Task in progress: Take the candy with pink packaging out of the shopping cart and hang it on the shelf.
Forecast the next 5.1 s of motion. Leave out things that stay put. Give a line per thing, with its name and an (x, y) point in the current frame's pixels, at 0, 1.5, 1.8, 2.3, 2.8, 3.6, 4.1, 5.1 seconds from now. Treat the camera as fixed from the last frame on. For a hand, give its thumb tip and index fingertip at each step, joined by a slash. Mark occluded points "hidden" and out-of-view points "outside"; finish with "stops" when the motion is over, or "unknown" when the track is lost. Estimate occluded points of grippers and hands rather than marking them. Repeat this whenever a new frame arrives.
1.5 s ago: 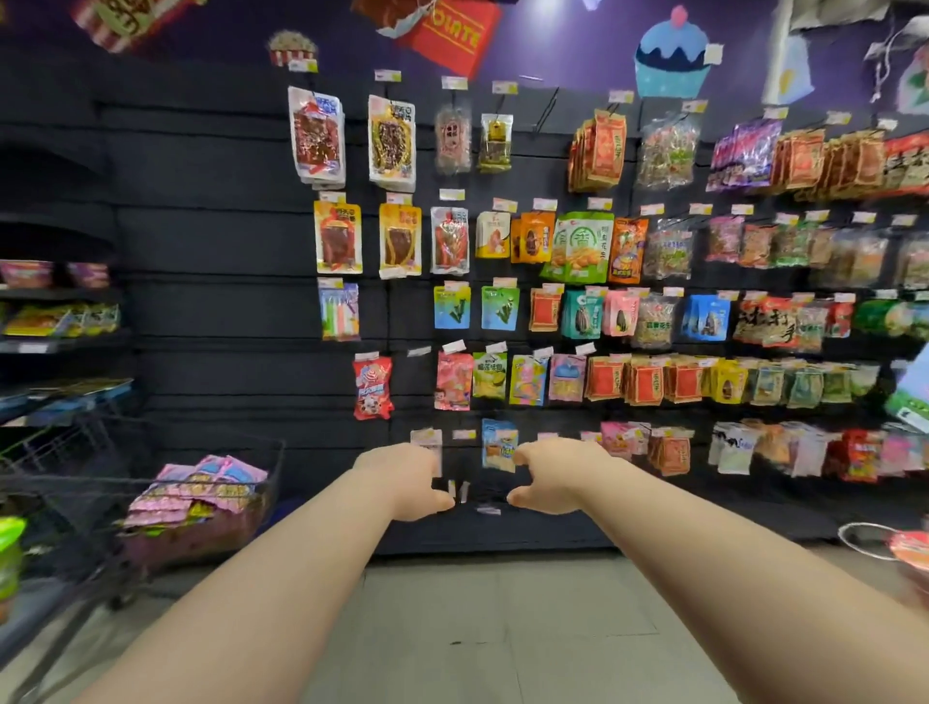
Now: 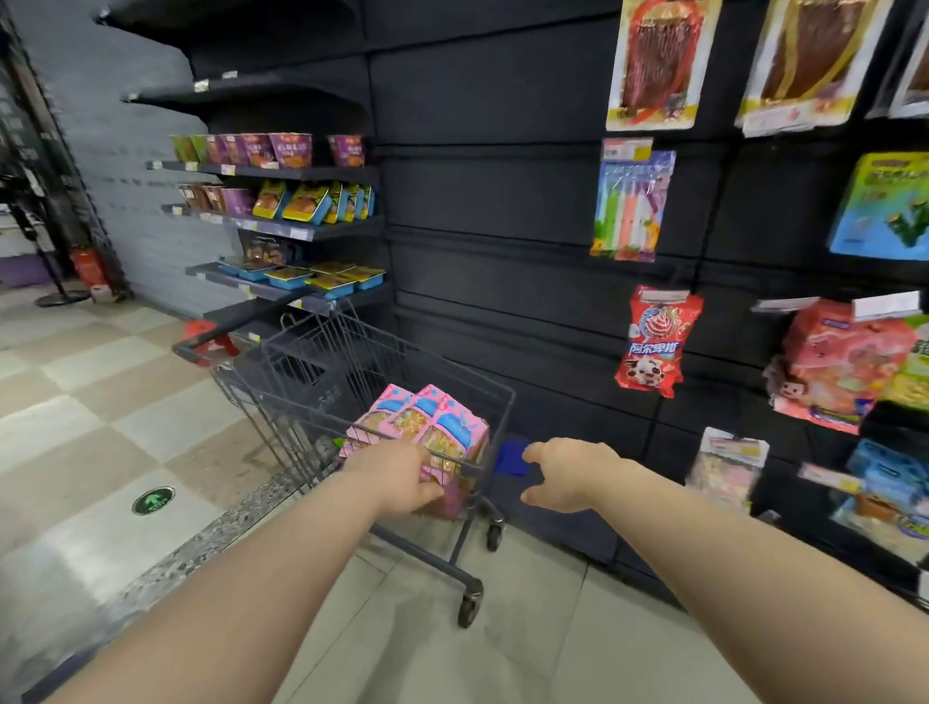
pink candy bag: (450, 438) (450, 438) (450, 438) (445, 435) (393, 415) (409, 399) (453, 361) (748, 423)
pink candy bag: (414, 420) (414, 420) (414, 420) (414, 420) (439, 426) (456, 400) (501, 363) (858, 450)
left hand: (442, 484)/(423, 470) (413, 395)/(405, 398) (433, 413)/(429, 412) (431, 426)/(431, 431) (386, 403)/(384, 408) (400, 389)/(401, 389) (444, 352)/(444, 350) (732, 398)/(736, 400)
right hand: (519, 490)/(524, 457) (447, 400)/(454, 401) (453, 411)/(459, 410) (451, 428)/(459, 426) (437, 431)/(453, 431) (451, 404)/(451, 405) (502, 375)/(510, 372) (869, 485)/(897, 485)

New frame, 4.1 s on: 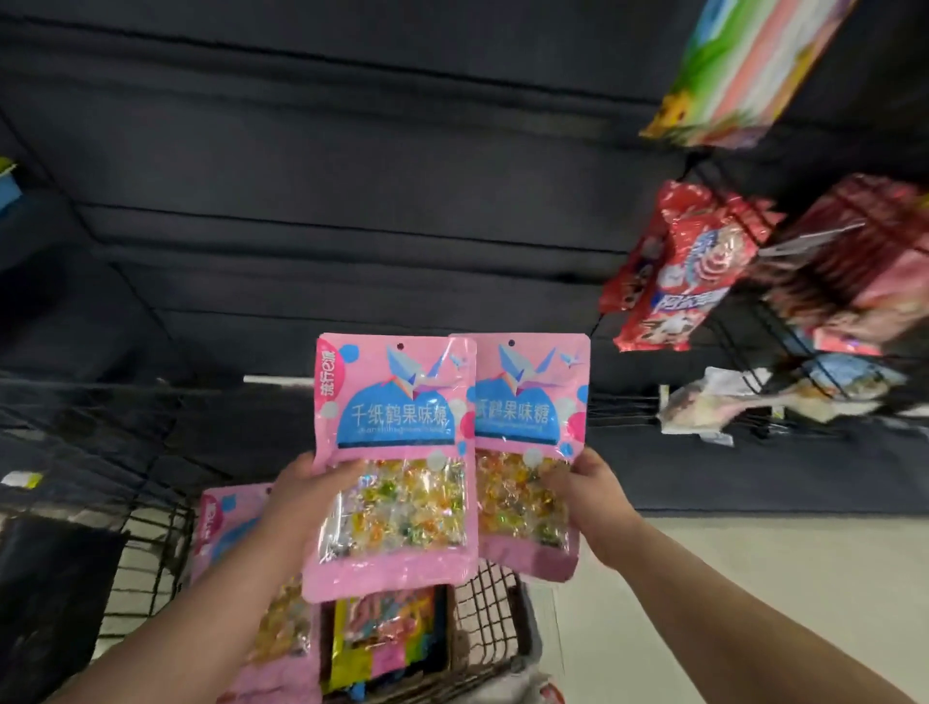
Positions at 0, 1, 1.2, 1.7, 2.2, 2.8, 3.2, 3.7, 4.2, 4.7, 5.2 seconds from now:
pink candy bag: (395, 464) outside outside outside outside outside outside outside outside outside outside
pink candy bag: (523, 451) outside outside outside outside outside outside outside outside outside outside
left hand: (370, 462)/(367, 455) outside outside outside outside outside outside outside outside outside outside
right hand: (539, 481)/(545, 461) outside outside outside outside outside outside outside outside outside outside

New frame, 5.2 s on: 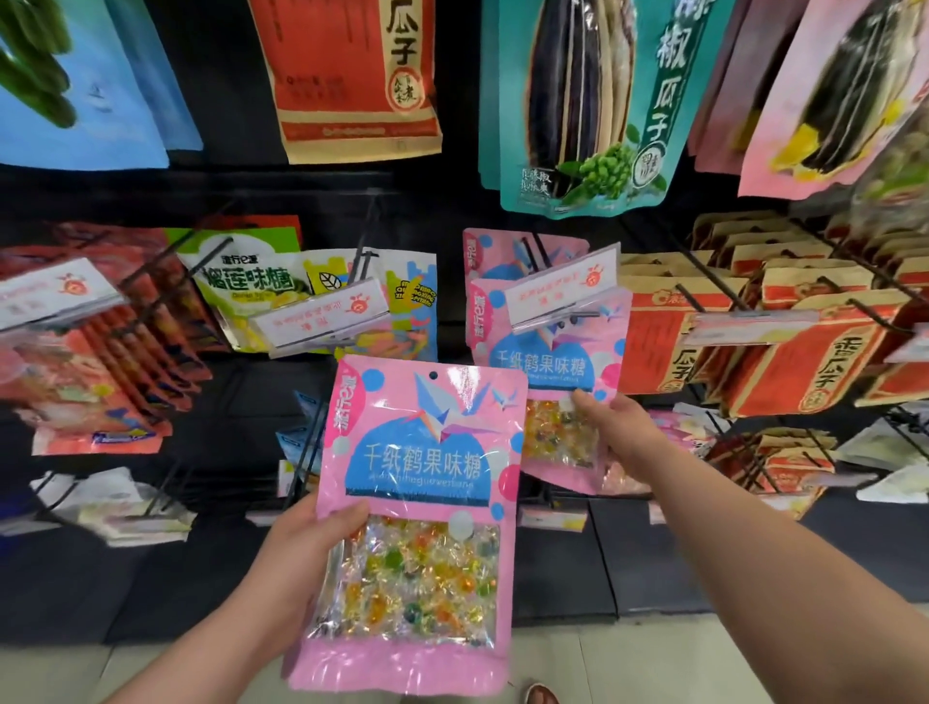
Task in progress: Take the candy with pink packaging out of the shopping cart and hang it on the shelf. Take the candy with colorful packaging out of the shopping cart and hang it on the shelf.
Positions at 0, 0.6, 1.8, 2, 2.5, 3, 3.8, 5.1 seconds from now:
pink candy bag: (417, 520) (511, 513) (541, 459) (541, 459) (535, 415) (527, 376) (531, 352) (531, 352)
pink candy bag: (549, 382) (494, 284) (494, 284) (494, 284) (494, 284) hidden hidden hidden
left hand: (368, 507)/(379, 483) (459, 503)/(467, 493) (495, 440)/(497, 434) (497, 439)/(499, 433) (500, 399)/(492, 394) (498, 375)/(496, 372) (480, 454)/(465, 380) outside
right hand: (567, 387)/(569, 400) (552, 513)/(551, 487) (581, 453)/(595, 433) (580, 452)/(593, 433) (566, 407)/(579, 405) (555, 377)/(577, 378) (543, 459)/(565, 395) outside

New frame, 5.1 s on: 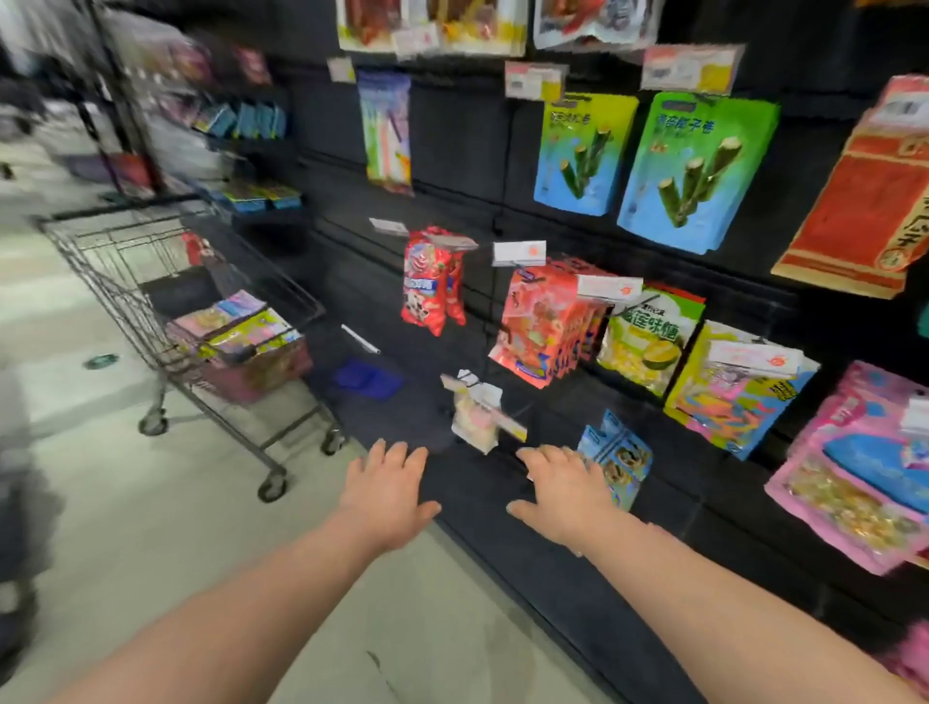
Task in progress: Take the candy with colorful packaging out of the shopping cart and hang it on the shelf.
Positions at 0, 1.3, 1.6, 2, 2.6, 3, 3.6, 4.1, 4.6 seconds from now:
left hand: (441, 495)/(423, 438) (148, 335)/(134, 311) (164, 313)/(148, 293) (166, 300)/(159, 283) (171, 285)/(173, 272) (181, 280)/(181, 271) (198, 292)/(208, 288) (200, 302)/(212, 304) (210, 312)/(214, 317)
right hand: (506, 497)/(520, 444) (205, 333)/(211, 313) (209, 307)/(214, 289) (216, 299)/(226, 286) (208, 293)/(224, 286) (215, 288)/(233, 283) (221, 298)/(241, 297) (216, 315)/(244, 316) (232, 318)/(231, 315)

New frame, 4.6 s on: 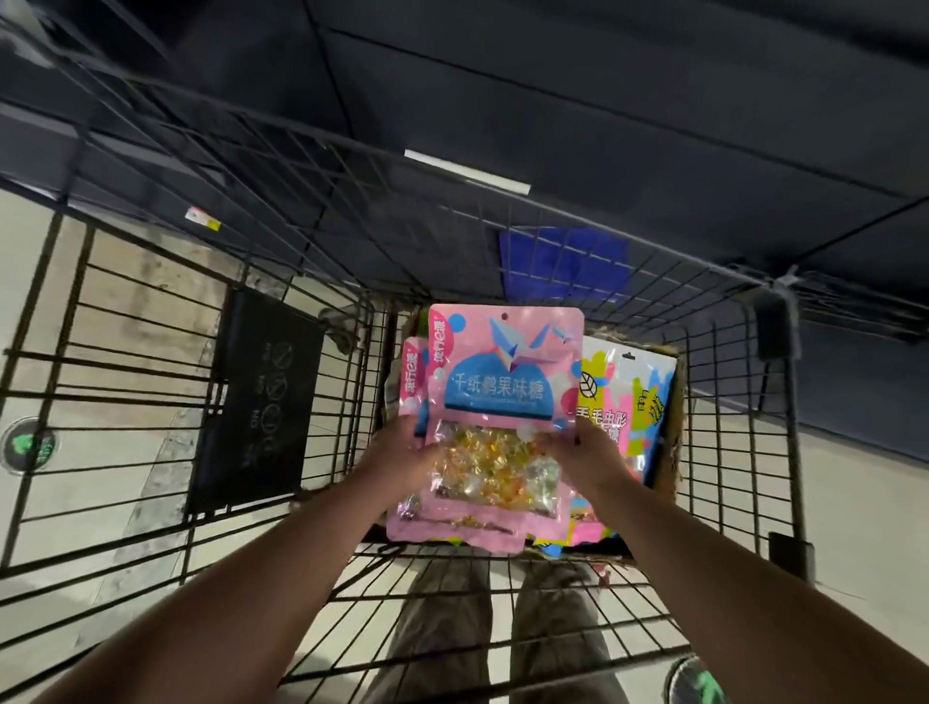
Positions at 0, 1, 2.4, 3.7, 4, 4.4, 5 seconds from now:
pink candy bag: (498, 421) (604, 431) outside hidden hidden hidden hidden
pink candy bag: (412, 435) (463, 438) outside hidden outside outside outside
left hand: (445, 443)/(435, 431) (462, 437)/(461, 423) outside outside outside outside outside
right hand: (538, 438)/(548, 443) (631, 453)/(628, 444) outside unknown

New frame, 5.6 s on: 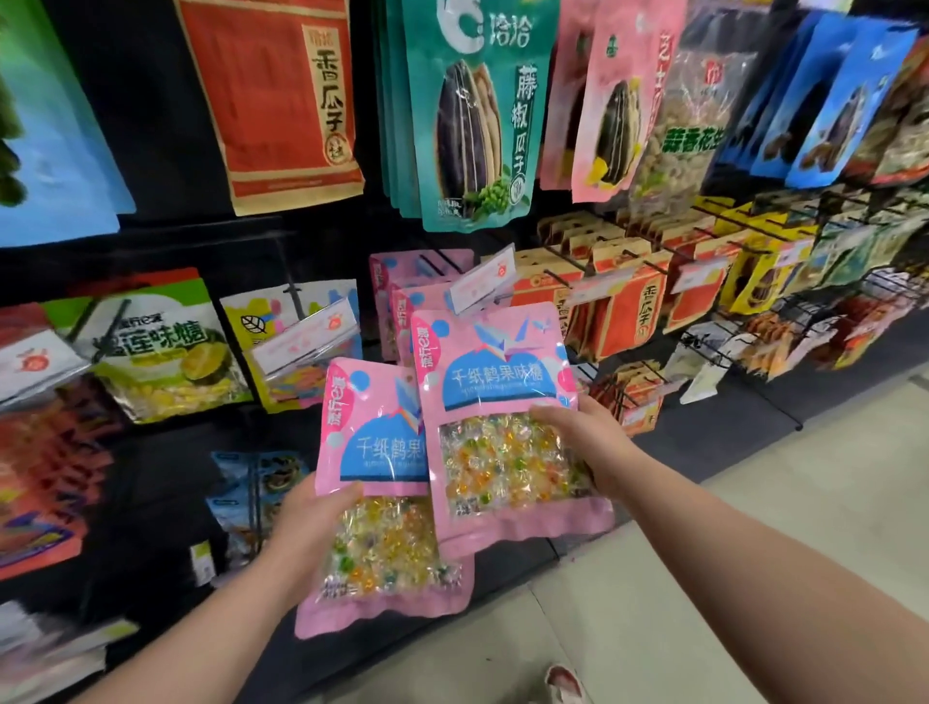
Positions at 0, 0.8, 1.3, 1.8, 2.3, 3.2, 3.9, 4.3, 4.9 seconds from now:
pink candy bag: (507, 424) (519, 397) (506, 392) (468, 359) (418, 292) (418, 292) (418, 292) hidden hidden
pink candy bag: (382, 496) (387, 473) (373, 483) (344, 500) (398, 475) (492, 405) (477, 375) (464, 358) (462, 342)
left hand: (367, 484)/(373, 471) (359, 471)/(361, 456) (345, 483)/(347, 470) (307, 510)/(306, 491) (362, 479)/(363, 464) (459, 404)/(454, 400) (453, 375)/(453, 373) (435, 369)/(429, 367) (447, 392)/(413, 375)
right hand: (526, 408)/(531, 401) (529, 390)/(533, 388) (524, 388)/(528, 385) (480, 361)/(498, 360) (480, 397)/(489, 403) (527, 402)/(529, 395) (505, 369)/(509, 367) (490, 361)/(503, 365) (504, 380)/(512, 352)

